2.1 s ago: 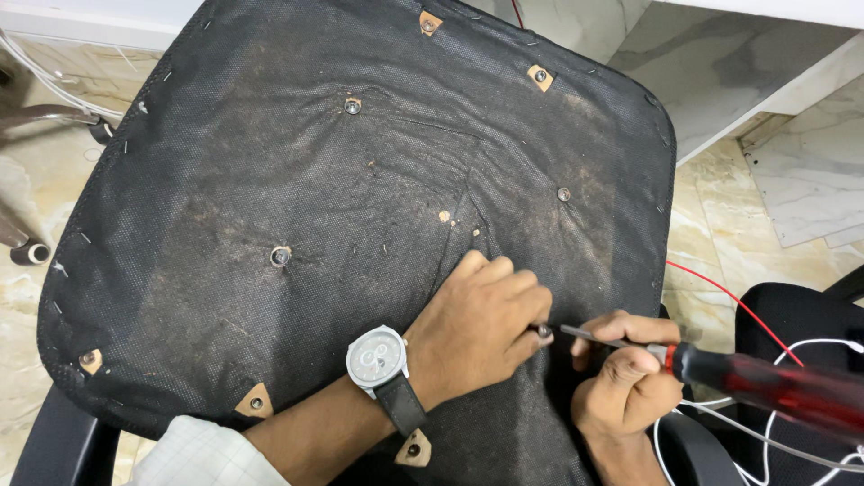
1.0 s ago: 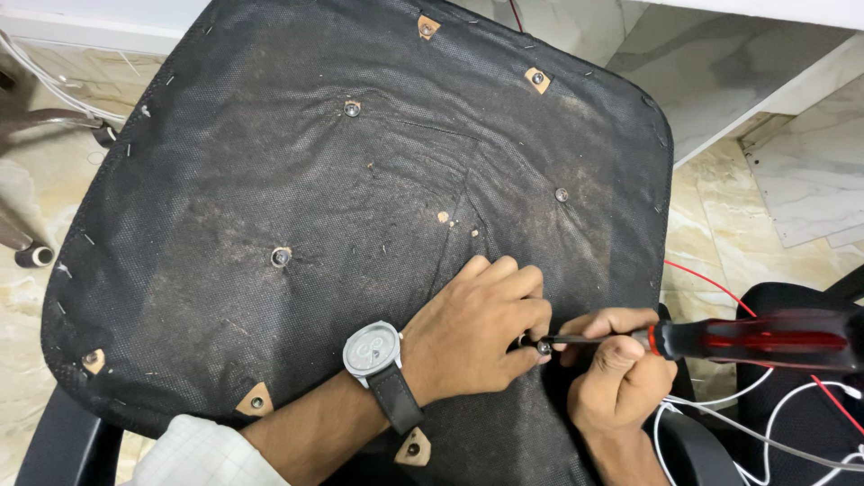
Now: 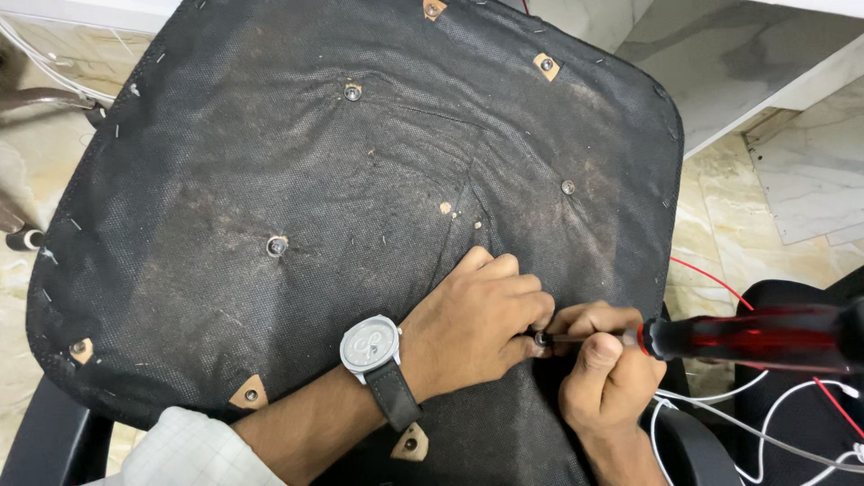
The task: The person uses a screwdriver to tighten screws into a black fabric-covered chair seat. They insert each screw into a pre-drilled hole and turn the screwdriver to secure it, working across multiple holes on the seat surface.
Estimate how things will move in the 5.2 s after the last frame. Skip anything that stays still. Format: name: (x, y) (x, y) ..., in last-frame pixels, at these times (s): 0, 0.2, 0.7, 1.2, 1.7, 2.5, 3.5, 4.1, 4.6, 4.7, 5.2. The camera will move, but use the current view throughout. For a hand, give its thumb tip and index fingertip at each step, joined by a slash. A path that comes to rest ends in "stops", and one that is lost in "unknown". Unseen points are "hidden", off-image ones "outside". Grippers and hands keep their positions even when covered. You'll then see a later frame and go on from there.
red and black screwdriver: (702, 339) (696, 329) (696, 315) (673, 294) (596, 282) (652, 288) (623, 289) (612, 289) (621, 292) (602, 295) (625, 279)
left hand: (546, 349)/(532, 334) (545, 350)/(529, 336) (551, 351)/(537, 317) (542, 348)/(535, 320) (534, 345)/(519, 312) (535, 355)/(529, 321) (532, 353)/(519, 322) (536, 350)/(516, 323) (533, 353)/(514, 322) (532, 352)/(516, 323) (451, 311)/(450, 271)
right hand: (602, 334)/(586, 333) (595, 331)/(584, 343) (594, 317)/(582, 306) (565, 314)/(562, 313) (548, 317)/(539, 303) (569, 317)/(562, 304) (542, 322)/(545, 305) (548, 325)/(542, 302) (550, 326)/(541, 304) (544, 327)/(538, 310) (549, 319)/(548, 308)

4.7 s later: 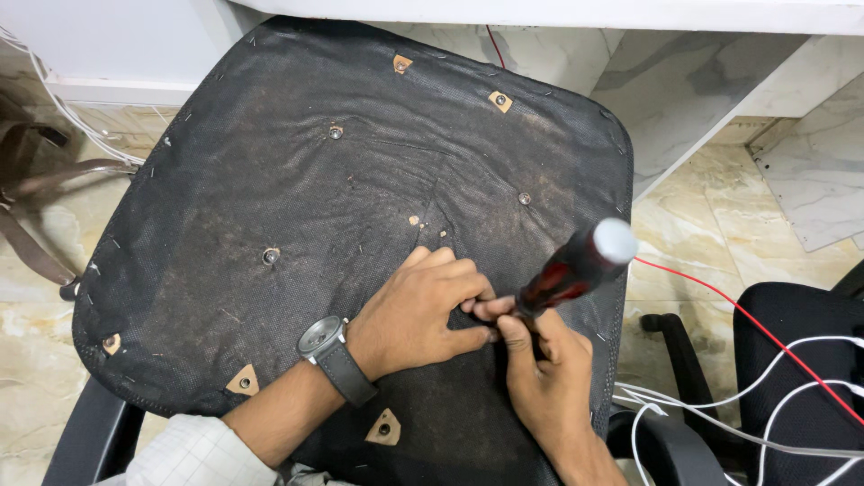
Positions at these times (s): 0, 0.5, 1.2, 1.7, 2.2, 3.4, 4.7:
red and black screwdriver: (552, 283) (571, 268) (458, 273) (424, 229) (350, 174) (291, 269) (309, 261)
black fabric-covered chair seat: (369, 234) (369, 234) (376, 238) (415, 251) (396, 248) stops
left hand: (492, 339)/(478, 314) (419, 307)/(417, 272) (194, 203)/(168, 217) (209, 256)/(180, 264) (310, 299)/(300, 266) (308, 306)/(295, 291) (317, 305)/(300, 298)
right hand: (502, 316)/(498, 303) (508, 310)/(508, 300) (476, 309)/(480, 296) (383, 294)/(388, 288) (308, 244)/(316, 237) (278, 291)/(289, 282) (286, 293)/(305, 284)

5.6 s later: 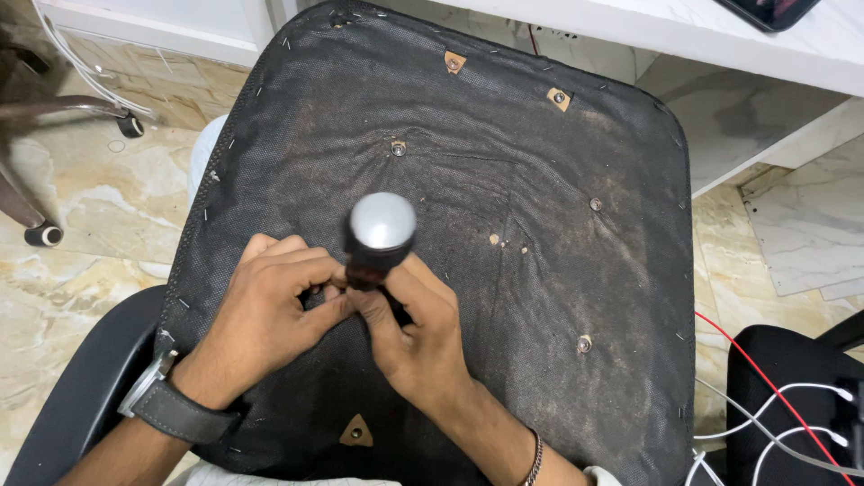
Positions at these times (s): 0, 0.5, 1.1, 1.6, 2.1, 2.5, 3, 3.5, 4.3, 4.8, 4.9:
red and black screwdriver: (374, 252) (363, 256) (362, 240) (384, 228) (372, 243) (382, 263) (366, 263) (393, 250) (384, 255) (382, 247) (381, 241)
right hand: (350, 288)/(349, 281) (348, 291)/(357, 284) (342, 290)/(349, 284) (352, 282)/(348, 277) (351, 286)/(348, 283) (349, 289)/(357, 282) (338, 295)/(357, 280) (351, 292)/(369, 284) stops

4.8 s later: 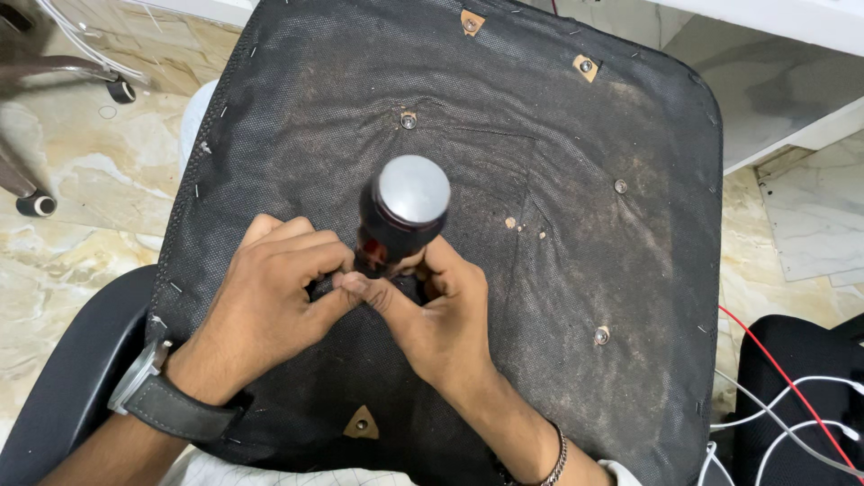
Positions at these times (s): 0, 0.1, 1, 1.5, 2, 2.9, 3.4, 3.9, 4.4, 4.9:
red and black screwdriver: (391, 231) (390, 224) (431, 212) (413, 218) (397, 214) (409, 205) (409, 208) (324, 233) (373, 193) (403, 195)
left hand: (371, 290)/(339, 289) (370, 289)/(338, 290) (373, 290)/(347, 279) (371, 290)/(352, 277) (368, 286)/(341, 284) (372, 289)/(355, 280) (370, 289)/(356, 272) (360, 289)/(351, 273) (364, 286)/(359, 270) (368, 287)/(359, 267)
right hand: (349, 282)/(373, 272) (350, 282)/(373, 270) (368, 271)/(369, 260) (370, 272)/(377, 263) (351, 278)/(373, 277) (355, 274)/(374, 271) (354, 275)/(372, 274) (339, 284)/(352, 274) (355, 271)/(363, 260) (364, 265)/(362, 259)

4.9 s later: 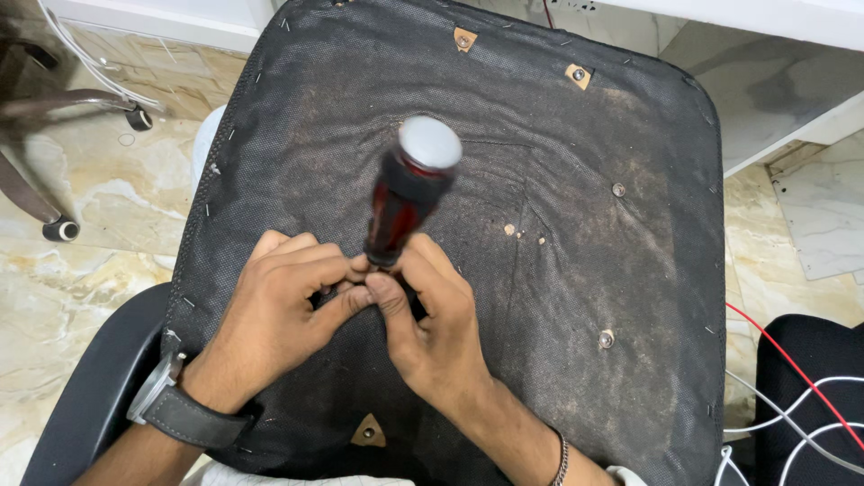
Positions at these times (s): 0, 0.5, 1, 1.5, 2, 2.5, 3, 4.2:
red and black screwdriver: (401, 207) (409, 240) (380, 247) (381, 235) (358, 229) (364, 260) (392, 242) (424, 225)
left hand: (371, 297)/(362, 278) (367, 298)/(363, 276) (371, 299)/(354, 292) (369, 298)/(347, 292) (367, 299)/(362, 281) (367, 301)/(356, 291) (371, 300)/(347, 296) (375, 300)/(351, 286)
right hand: (365, 275)/(363, 269) (363, 280)/(365, 279) (353, 286)/(368, 288) (352, 290)/(371, 284) (352, 287)/(361, 278) (353, 289)/(359, 281) (360, 287)/(369, 282) (367, 281)/(374, 270)

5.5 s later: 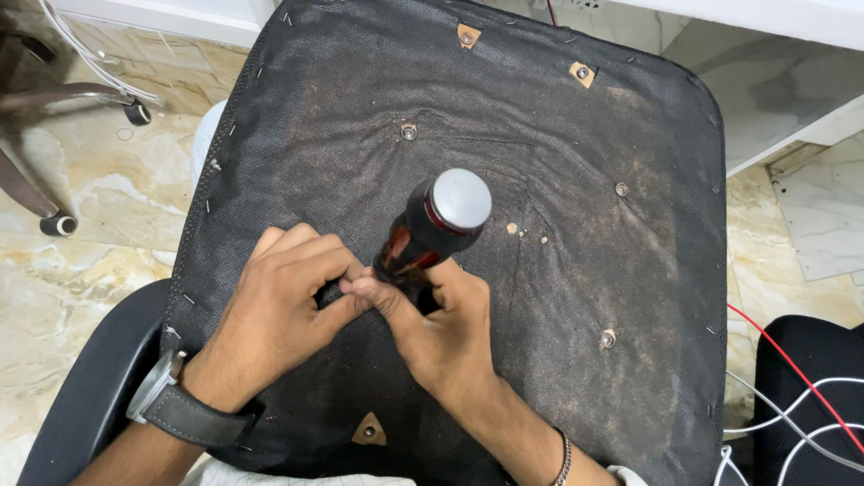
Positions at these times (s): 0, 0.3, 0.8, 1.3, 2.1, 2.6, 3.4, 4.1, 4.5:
red and black screwdriver: (420, 239) (404, 212) (411, 237) (417, 240) (385, 221) (362, 230) (369, 223) (361, 210) (364, 257)
left hand: (376, 298)/(354, 286) (374, 296)/(350, 283) (372, 298)/(354, 282) (372, 296)/(357, 282) (374, 297)/(342, 294) (367, 298)/(361, 281) (371, 298)/(351, 290) (373, 296)/(334, 296) (371, 298)/(351, 287)

